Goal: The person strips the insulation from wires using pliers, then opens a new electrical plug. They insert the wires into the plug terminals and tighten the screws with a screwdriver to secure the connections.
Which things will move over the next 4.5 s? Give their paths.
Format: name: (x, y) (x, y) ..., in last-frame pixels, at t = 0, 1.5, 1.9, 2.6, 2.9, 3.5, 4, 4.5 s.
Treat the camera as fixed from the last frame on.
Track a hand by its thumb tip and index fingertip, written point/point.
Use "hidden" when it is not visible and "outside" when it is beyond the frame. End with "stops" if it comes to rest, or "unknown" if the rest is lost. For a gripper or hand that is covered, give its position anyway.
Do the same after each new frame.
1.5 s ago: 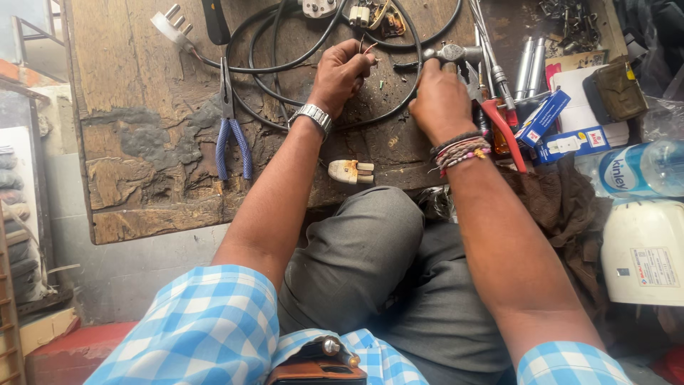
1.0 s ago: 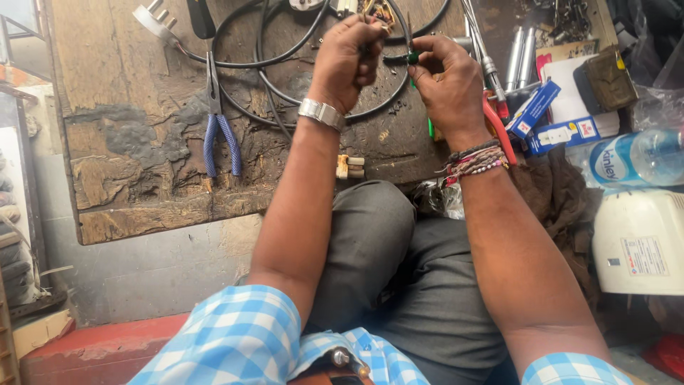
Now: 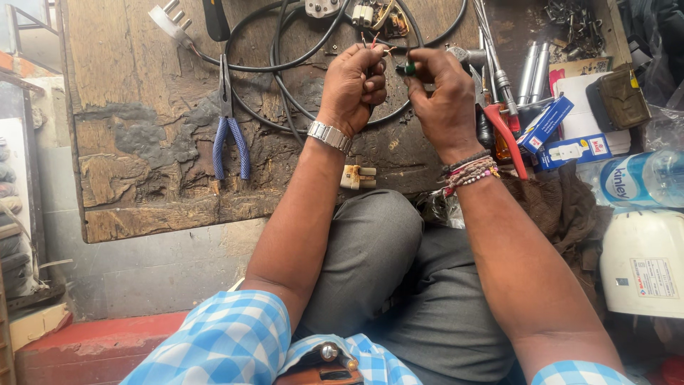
small green screwdriver: (407, 67) (393, 79) (395, 77) (391, 77) (389, 81) (401, 75) (400, 81) (397, 93)
left hand: (376, 50)/(378, 51) (391, 59)/(391, 63) (392, 62)/(390, 66) (386, 59)/(382, 64) (385, 60)/(383, 64) (396, 69)/(396, 64) stops
right hand: (408, 74)/(410, 57) (398, 74)/(401, 70) (404, 66)/(408, 60) (392, 78)/(399, 64) (392, 75)/(399, 63) (403, 67)/(409, 66) (409, 68)/(413, 68) (406, 71)/(410, 61)

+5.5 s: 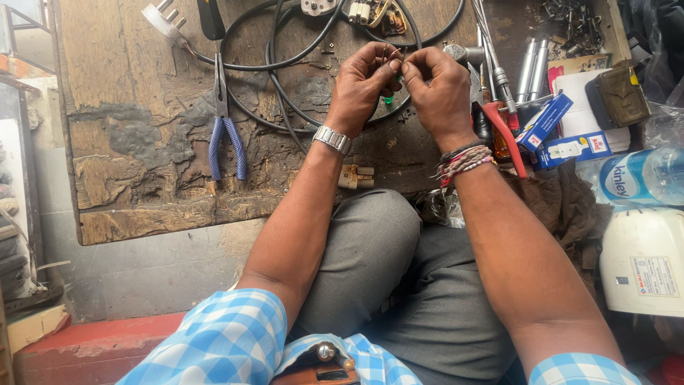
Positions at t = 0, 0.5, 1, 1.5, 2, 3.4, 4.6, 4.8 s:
small green screwdriver: (389, 98) (386, 99) (382, 82) (377, 83) stops
red-handled pliers: (486, 108) (486, 108) (478, 112) (480, 112) (557, 65) (436, 115) (438, 99) (436, 105)
left hand: (397, 63)/(399, 58) (399, 67)/(404, 64) (380, 52)/(383, 54) (375, 51)/(377, 52) (379, 49)/(381, 49) (394, 64)/(398, 60) (383, 55)/(387, 53) (385, 59)/(390, 55)
right hand: (405, 63)/(407, 70) (409, 72)/(408, 77) (467, 148)/(501, 98) (484, 145)/(512, 120) (541, 130)/(546, 111) (452, 171)/(438, 161) (455, 142)/(451, 114) (458, 146)/(453, 122)

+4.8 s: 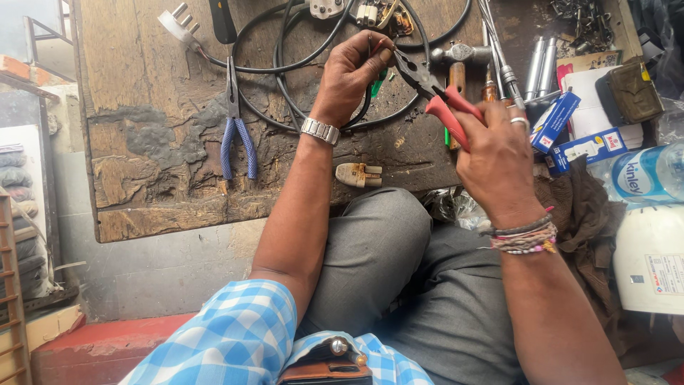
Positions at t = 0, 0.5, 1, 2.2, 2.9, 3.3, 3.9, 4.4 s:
small green screwdriver: (379, 80) (380, 81) (378, 81) (378, 85) (381, 90) (380, 94) (386, 78) (414, 69)
red-handled pliers: (439, 96) (445, 100) (437, 89) (436, 92) (431, 116) (477, 96) (514, 88) (514, 88)
left hand: (389, 53)/(394, 50) (388, 51)/(392, 48) (386, 51)/(390, 48) (387, 53)/(391, 51) (392, 66)/(396, 63) (383, 54)/(384, 52) (379, 47)/(383, 45) (405, 53)/(406, 52)
right hand: (463, 138)/(457, 114) (465, 154)/(457, 123) (455, 138)/(452, 106) (462, 137)/(455, 113) (468, 164)/(457, 157) (481, 145)/(470, 129) (458, 102)/(468, 74) (403, 83)/(413, 77)

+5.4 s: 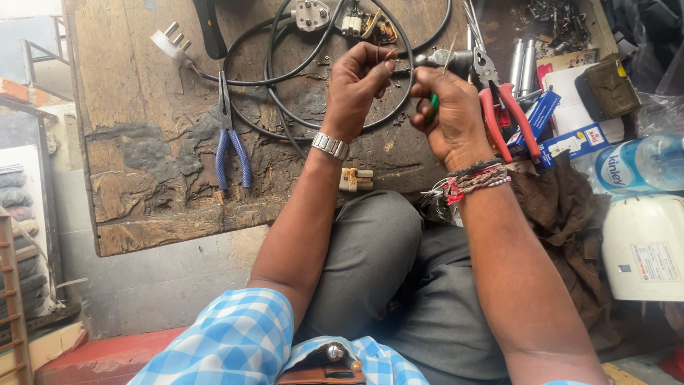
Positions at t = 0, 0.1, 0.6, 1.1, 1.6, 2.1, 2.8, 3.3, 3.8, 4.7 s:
small green screwdriver: (435, 97) (429, 97) (440, 79) (429, 78) (427, 131) (400, 129) stops
small blue cardboard box: (539, 115) (539, 115) (539, 115) (539, 115) (539, 115) (539, 115) (539, 115) (539, 115) (552, 100) (402, 70)
old scorched connector plug: (352, 180) (352, 180) (352, 180) (352, 180) (352, 180) (352, 180) (350, 176) (351, 162) (339, 159) (339, 159)
left hand: (391, 63)/(393, 59) (395, 65)/(396, 62) (397, 70)/(401, 70) (376, 57)/(377, 58) (330, 45)/(328, 40) (322, 32)/(317, 29) (346, 190)/(348, 165) (363, 174)/(357, 131) (394, 143)/(375, 103) (378, 98)/(363, 56)
right hand: (424, 74)/(417, 76) (424, 67)/(410, 81) (413, 75)/(415, 77) (411, 70)/(412, 73) (415, 133)/(437, 115) (410, 133)/(424, 123) (420, 123)/(434, 119) (418, 120)/(431, 117) (542, 99)/(579, 77) (432, 69)/(437, 56)

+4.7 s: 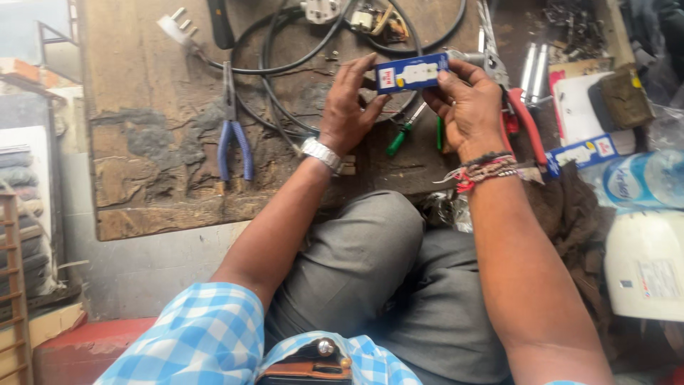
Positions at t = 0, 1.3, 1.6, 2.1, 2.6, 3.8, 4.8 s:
small blue cardboard box: (411, 73) (381, 77) (395, 89) (382, 83) (374, 67) (383, 88) (392, 95)
left hand: (386, 100)/(373, 57) (394, 99)/(404, 62) (391, 101)/(405, 65) (395, 105)/(400, 64) (392, 86)/(381, 42) (385, 108)/(390, 65) (392, 112)/(403, 77)
right hand: (443, 72)/(449, 60) (401, 94)/(411, 53) (432, 84)/(427, 59) (425, 78)/(418, 70) (396, 82)/(403, 73) (396, 107)/(401, 62) (406, 104)/(410, 95)

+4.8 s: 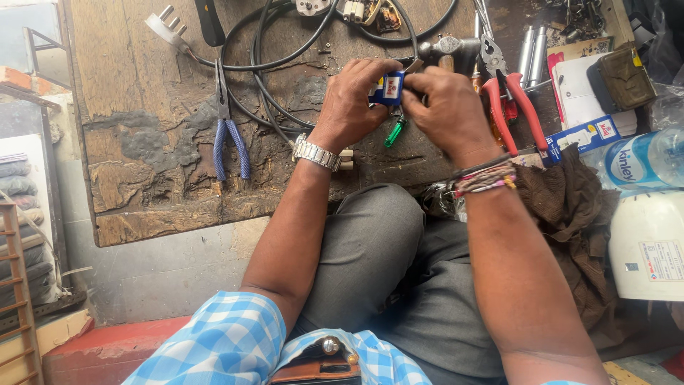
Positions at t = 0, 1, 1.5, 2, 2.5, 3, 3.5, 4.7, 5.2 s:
small green screwdriver: (398, 127) (398, 127) (424, 99) (453, 68) (427, 69) (422, 73) (407, 74) (411, 76) (416, 75)
small blue cardboard box: (387, 88) (265, 107) stops
new white connector plug: hidden (404, 63) (371, 58) (367, 58) (380, 58) stops
left hand: (388, 105)/(397, 68) (406, 83)/(399, 44) (352, 59)/(371, 48) (379, 60)/(373, 56) (383, 67)/(381, 63) (387, 70)/(382, 65) stops
right hand: (402, 96)/(405, 87) (442, 47)/(437, 55) (393, 133)/(408, 121) (443, 71)/(443, 60) (417, 67)/(415, 61) (417, 67)/(419, 72) (405, 72)/(413, 81) (416, 74)/(422, 71) (406, 67)/(405, 49)

